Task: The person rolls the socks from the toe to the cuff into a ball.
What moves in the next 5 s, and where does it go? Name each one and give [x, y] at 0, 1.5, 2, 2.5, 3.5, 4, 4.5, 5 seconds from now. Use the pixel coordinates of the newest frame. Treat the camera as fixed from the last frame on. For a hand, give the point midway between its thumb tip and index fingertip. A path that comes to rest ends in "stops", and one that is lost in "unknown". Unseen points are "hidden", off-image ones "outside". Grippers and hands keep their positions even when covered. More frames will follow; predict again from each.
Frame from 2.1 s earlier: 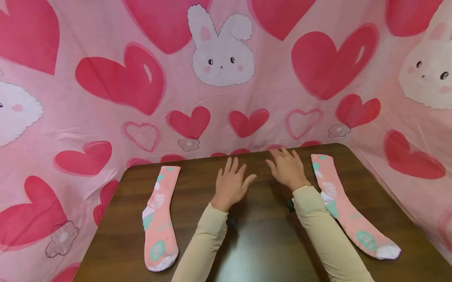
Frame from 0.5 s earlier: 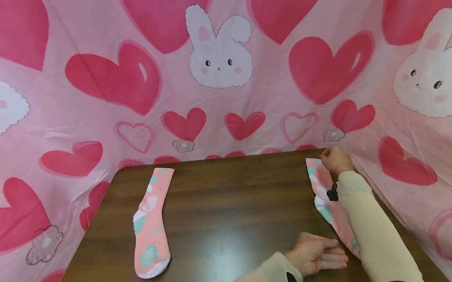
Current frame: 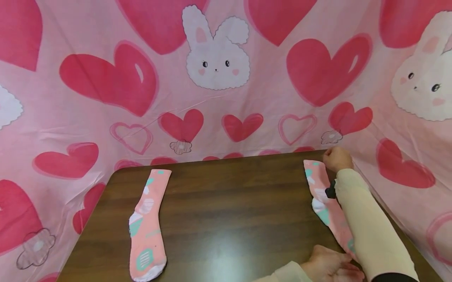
pink patterned sock: [332, 211] [323, 205] [325, 205] [326, 203] [314, 202] [298, 204] [277, 205] [260, 211]
right hand: [329, 160] [324, 163] [324, 162] [325, 157] [317, 151] [301, 152] [281, 153] [262, 157]

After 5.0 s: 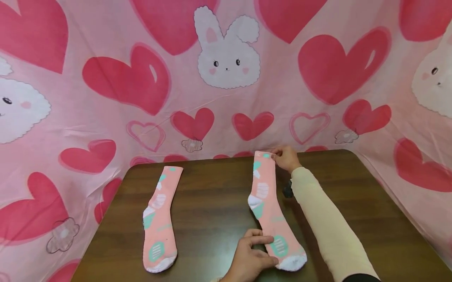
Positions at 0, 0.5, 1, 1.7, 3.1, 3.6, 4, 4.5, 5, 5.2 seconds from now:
pink patterned sock: [268, 209] [253, 211] [249, 213] [249, 215] [247, 199] stops
pink patterned sock: [159, 217] [159, 217] [159, 217] [159, 217] [159, 217] [159, 217] [159, 217] [165, 227] [165, 226] [170, 224]
left hand: [277, 252] [260, 254] [256, 254] [259, 256] [192, 248] [157, 255] [146, 266] [153, 274] stops
right hand: [272, 156] [258, 157] [254, 160] [254, 163] [220, 164] [206, 168] [191, 170] [186, 176] [185, 174] [185, 171]

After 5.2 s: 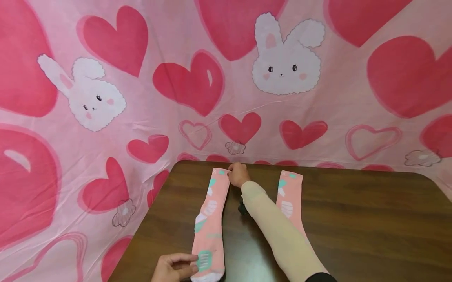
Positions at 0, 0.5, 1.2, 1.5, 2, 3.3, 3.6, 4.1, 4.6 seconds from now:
pink patterned sock: [210, 222] [228, 219] [258, 219] [273, 218] [291, 221] [293, 223] stops
left hand: [196, 267] [218, 264] [252, 265] [269, 267] [292, 275] [298, 278] [300, 275] outside [301, 279]
right hand: [227, 172] [242, 165] [268, 163] [282, 163] [296, 166] [299, 174] [299, 173] [300, 174] [303, 174]

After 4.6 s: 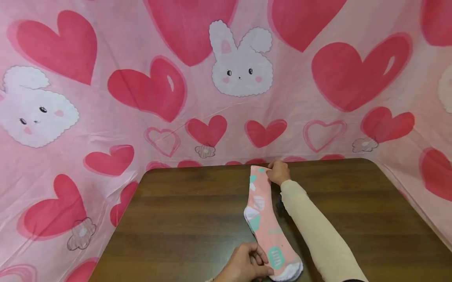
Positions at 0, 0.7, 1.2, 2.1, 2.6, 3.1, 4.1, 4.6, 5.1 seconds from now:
left hand: [269, 270] [259, 237] [277, 271] [277, 281] [279, 276] [278, 262] [274, 260] [281, 268] [276, 273]
right hand: [269, 170] [277, 185] [299, 250] [298, 277] [295, 275] [290, 259] [284, 253] [285, 249] [289, 266]

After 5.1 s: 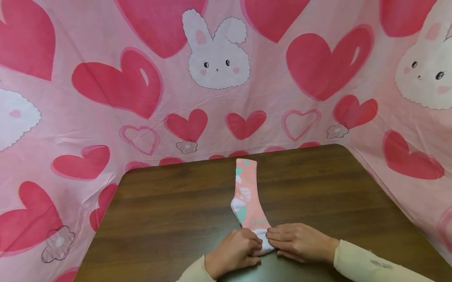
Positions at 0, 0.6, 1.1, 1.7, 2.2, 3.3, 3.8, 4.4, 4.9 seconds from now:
pink patterned sock: [264, 245] [265, 245] [264, 242] [255, 231] [254, 230] [256, 229] [257, 227] [254, 225] [254, 229]
left hand: [262, 259] [255, 259] [254, 247] [250, 235] [247, 230] [250, 244] [247, 235] [249, 229] [248, 224]
right hand: [274, 251] [272, 252] [269, 246] [260, 228] [259, 224] [262, 237] [263, 236] [260, 226] [261, 226]

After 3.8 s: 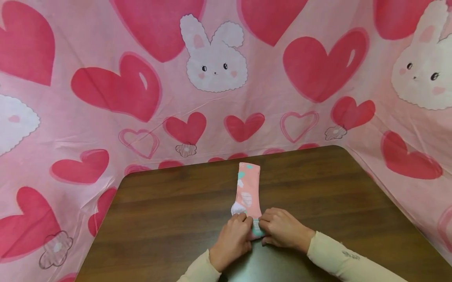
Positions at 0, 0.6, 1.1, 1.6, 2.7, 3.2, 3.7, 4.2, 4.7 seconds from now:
left hand: [247, 237] [249, 231] [248, 226] [252, 235] [248, 243] [248, 236] [249, 234] [248, 233] [246, 229]
right hand: [263, 238] [260, 228] [261, 228] [260, 227] [262, 243] [261, 240] [263, 233] [263, 233] [259, 228]

